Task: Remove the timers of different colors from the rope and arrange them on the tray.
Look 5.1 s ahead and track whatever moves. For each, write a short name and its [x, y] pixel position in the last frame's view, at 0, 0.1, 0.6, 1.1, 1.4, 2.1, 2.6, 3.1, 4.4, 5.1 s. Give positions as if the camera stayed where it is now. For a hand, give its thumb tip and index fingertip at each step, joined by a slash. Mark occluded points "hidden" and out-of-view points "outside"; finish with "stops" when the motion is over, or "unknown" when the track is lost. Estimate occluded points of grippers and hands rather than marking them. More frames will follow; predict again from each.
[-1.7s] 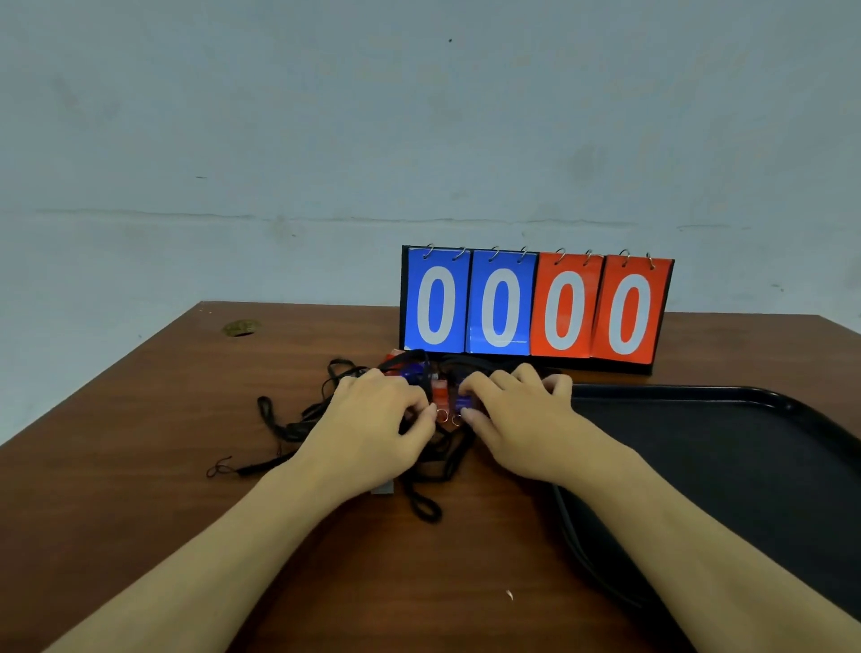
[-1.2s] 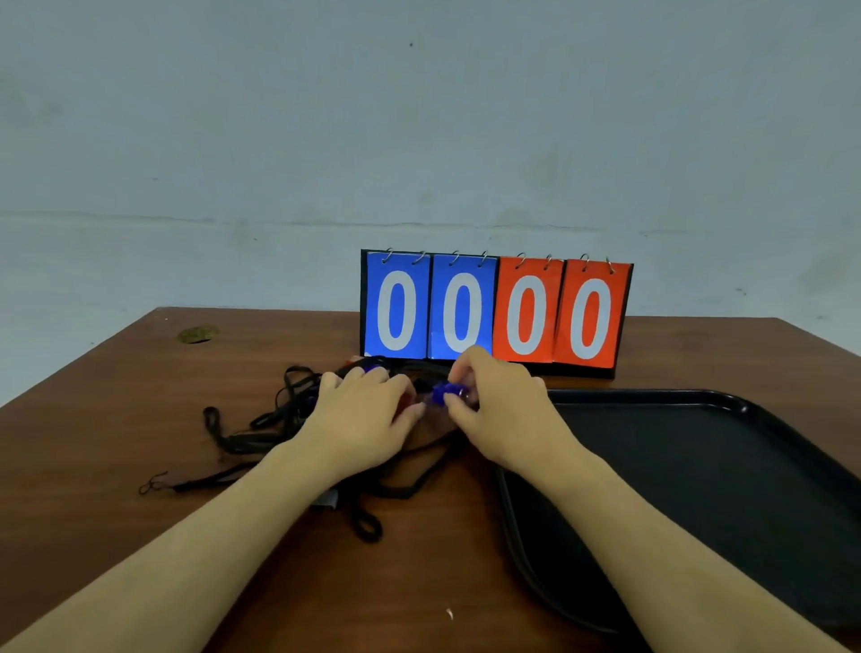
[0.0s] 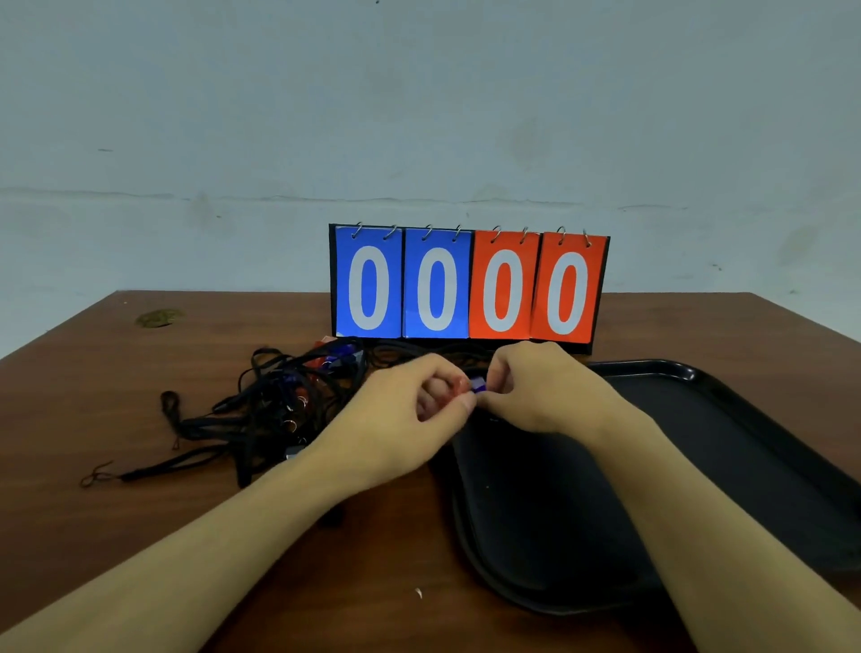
red whistle: [459, 386] [435, 373] [414, 371] [417, 375] [445, 352] [500, 376] [495, 389] [485, 387] stops
black whistle: [270, 476] [270, 476] [270, 476] [270, 476] [270, 476] [270, 476] [260, 471] [299, 403] [506, 355] [508, 372]
bunch of black lanyards: [276, 415] [276, 415] [276, 415] [276, 415] [276, 415] [276, 415] [276, 415] [276, 415] [276, 415] [278, 434]
left hand: [469, 396]/[472, 386] [447, 381]/[449, 375] [436, 366]/[425, 359] [427, 353]/[403, 354] [405, 337]/[425, 333] [324, 373]/[275, 403] [320, 465]/[285, 450] [317, 404]/[306, 407] [324, 363]/[331, 349] [298, 346]/[316, 348]
right hand: [473, 394]/[488, 394] [460, 393]/[476, 389] [457, 365]/[471, 364] [400, 398]/[404, 354] [436, 364]/[438, 324] [488, 375]/[496, 374] [482, 376]/[491, 387] [475, 369]/[482, 376] [516, 361]/[509, 350] [511, 369]/[508, 362]

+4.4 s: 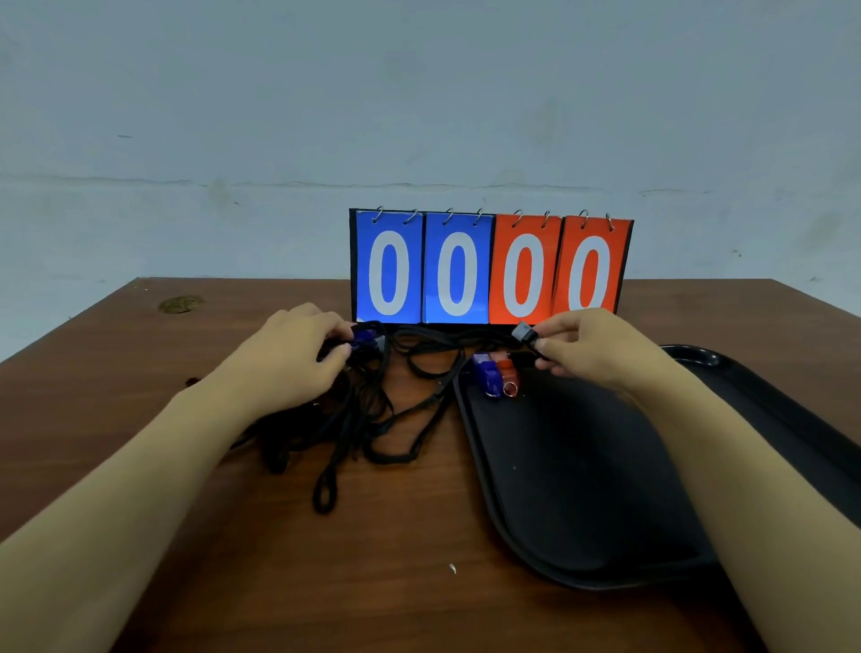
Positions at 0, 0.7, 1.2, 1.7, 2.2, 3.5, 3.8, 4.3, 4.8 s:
black whistle: [530, 339] [532, 357] [529, 371] [524, 371] stops
blue whistle: hidden hidden hidden hidden hidden [311, 352] [301, 346] [344, 301] [446, 324]
left hand: [347, 348]/[352, 334] [322, 331]/[339, 333] [297, 346]/[308, 350] [315, 358]/[318, 354] [323, 361]/[319, 357] [322, 367]/[334, 316] [313, 353]/[336, 316] [348, 304]/[359, 285] [448, 345]/[444, 317]
right hand: [538, 346]/[530, 335] [533, 354]/[529, 348] [525, 354]/[533, 376] [519, 356]/[530, 381] [511, 351]/[522, 374] [529, 342]/[533, 345] [535, 335]/[544, 326] [517, 307]/[517, 299] [466, 310]/[447, 313]

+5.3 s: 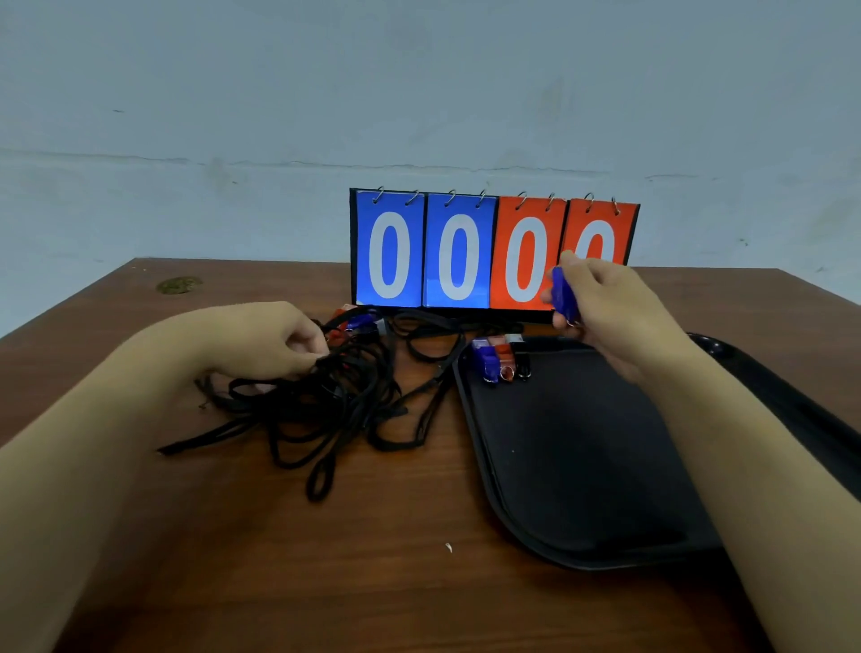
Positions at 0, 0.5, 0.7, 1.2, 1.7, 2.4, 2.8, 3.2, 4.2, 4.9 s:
blue whistle: [564, 295] [558, 337] [540, 349] [531, 351] [520, 355] [539, 365] stops
black whistle: hidden hidden hidden hidden [327, 316] [376, 313] [415, 308] [463, 305] [563, 360] [560, 362]
red whistle: hidden hidden hidden hidden hidden hidden hidden hidden [343, 344] [329, 321]
left hand: [321, 358]/[323, 374] [322, 390]/[332, 395] [326, 374]/[337, 374] [338, 342]/[345, 339] [334, 320]/[343, 315] [386, 325]/[387, 312] [417, 317]/[419, 305] [402, 279]/[400, 302] [343, 355]/[337, 347] [332, 332]/[330, 301]
right hand: [566, 253]/[549, 274] [554, 335]/[553, 325] [549, 335]/[546, 342] [535, 343]/[541, 357] [500, 363]/[481, 333] [536, 384]/[522, 328] [474, 297]/[475, 276] [459, 313]/[454, 278] [548, 347]/[563, 346] [560, 322]/[568, 337]

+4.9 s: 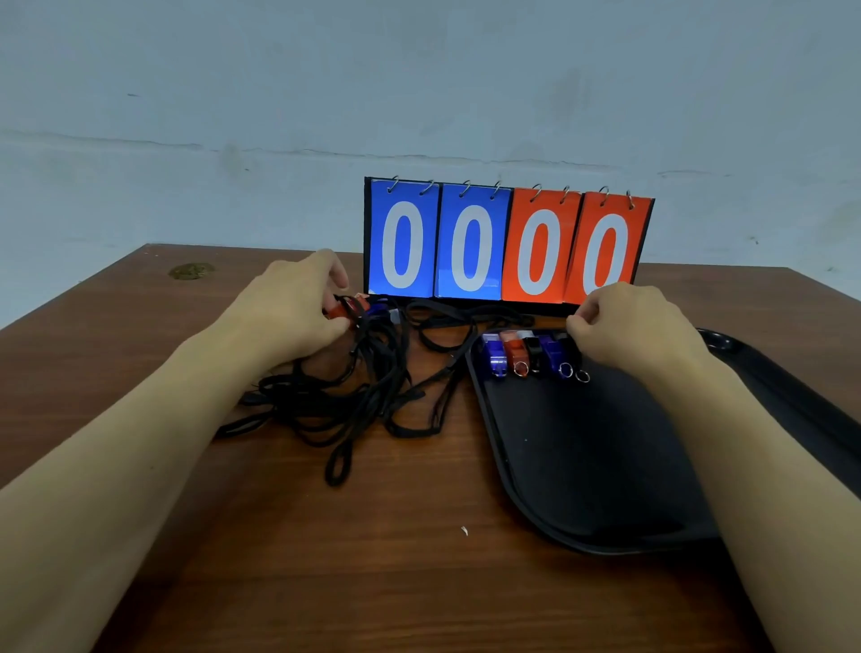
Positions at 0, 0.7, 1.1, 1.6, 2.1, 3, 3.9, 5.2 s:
red whistle: [344, 308] [402, 274] [463, 294] [578, 266] [605, 315] [586, 350] stops
black whistle: [389, 318] [389, 318] [389, 318] [389, 318] [389, 318] [389, 318] [389, 318] [460, 274]
left hand: [347, 320]/[345, 289] [397, 268]/[384, 259] [469, 313]/[443, 289] [398, 294]/[394, 284] [404, 339]/[408, 350] [345, 317]/[352, 315] [368, 293]/[364, 343] [453, 294]/[444, 284]
right hand: [573, 315]/[580, 330] [499, 279]/[494, 290] [481, 282]/[461, 296] [585, 239]/[569, 246] [580, 292]/[585, 305] [567, 322]/[585, 350] [560, 312]/[570, 323] [498, 277]/[491, 264]

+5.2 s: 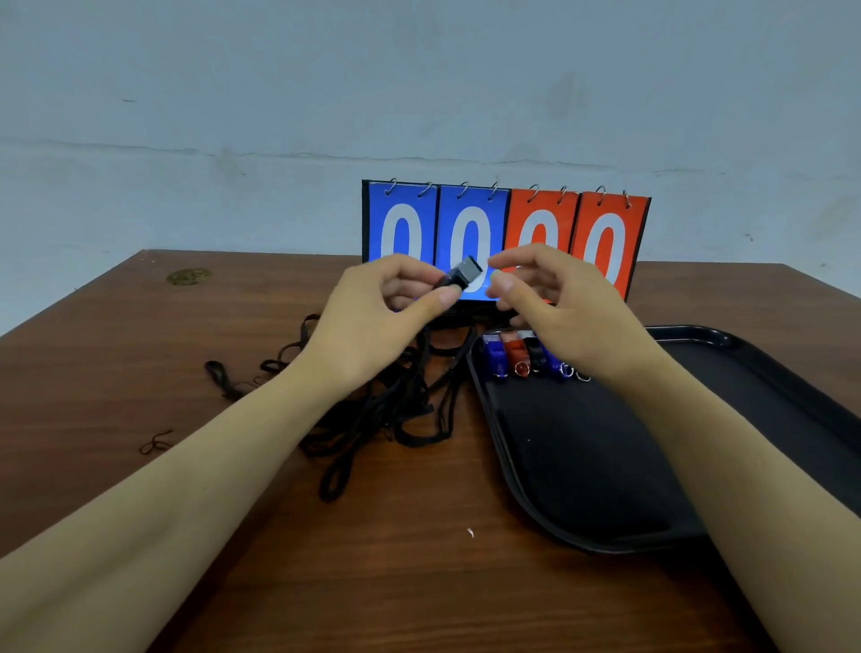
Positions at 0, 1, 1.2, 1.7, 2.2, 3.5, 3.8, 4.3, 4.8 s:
black whistle: [460, 275] [586, 265] [593, 260] [604, 346] stops
blue whistle: hidden [379, 312] [377, 312] [391, 313] [391, 314] [393, 312] [410, 313] [457, 304] [537, 281]
red whistle: hidden [355, 317] [356, 318] [363, 320] [363, 315] [373, 289] [405, 264] [465, 243] [462, 271]
left hand: [453, 295]/[444, 285] [386, 328]/[368, 305] [387, 329]/[370, 303] [400, 324]/[374, 315] [379, 326]/[373, 332] [379, 295]/[376, 303] [409, 272]/[409, 282] [464, 260]/[468, 262] [464, 291]/[466, 287]
right hand: [497, 277]/[490, 265] [592, 243]/[580, 253] [598, 235]/[584, 242] [585, 308]/[598, 335] [582, 316]/[597, 345] [566, 285]/[562, 289] [502, 288]/[494, 294] [475, 283]/[440, 304] [535, 248]/[515, 278]

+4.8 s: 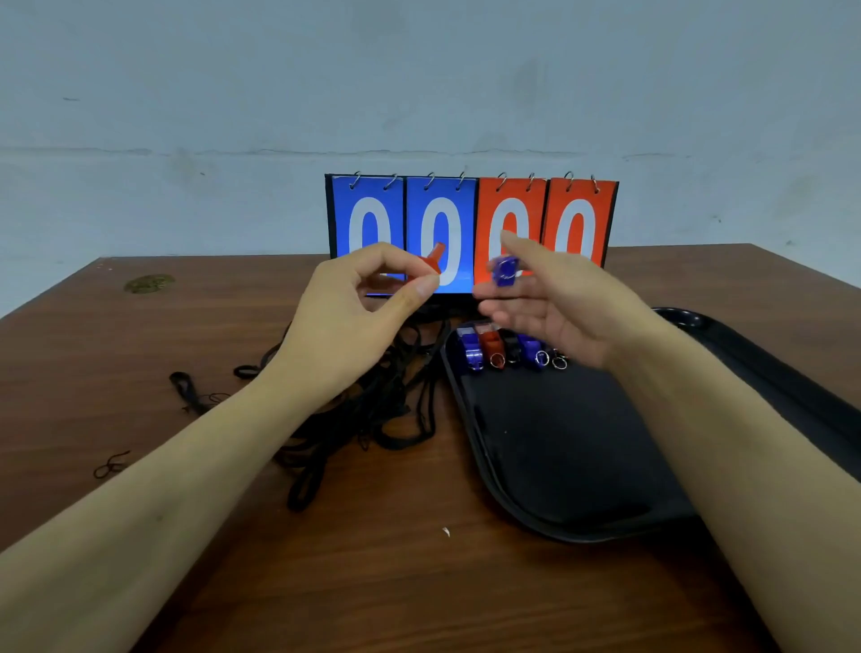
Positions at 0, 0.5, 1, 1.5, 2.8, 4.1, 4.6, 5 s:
blue whistle: [506, 271] [594, 298] [592, 329] [588, 329] hidden [588, 334] stops
red whistle: [426, 264] [475, 335] [477, 347] [476, 348] [458, 310] [615, 329] [603, 328] [601, 329]
left hand: [430, 284]/[432, 280] [481, 362]/[496, 334] [485, 391]/[503, 353] [477, 379]/[503, 349] [462, 342]/[462, 304] [364, 317]/[387, 320] [366, 324]/[389, 326] [368, 313]/[382, 317]
right hand: [501, 237]/[484, 269] [585, 285]/[586, 282] [579, 313]/[589, 327] [581, 312]/[594, 334] [469, 303]/[465, 317] [604, 311]/[624, 341] [588, 311]/[619, 338] [593, 286]/[607, 304]

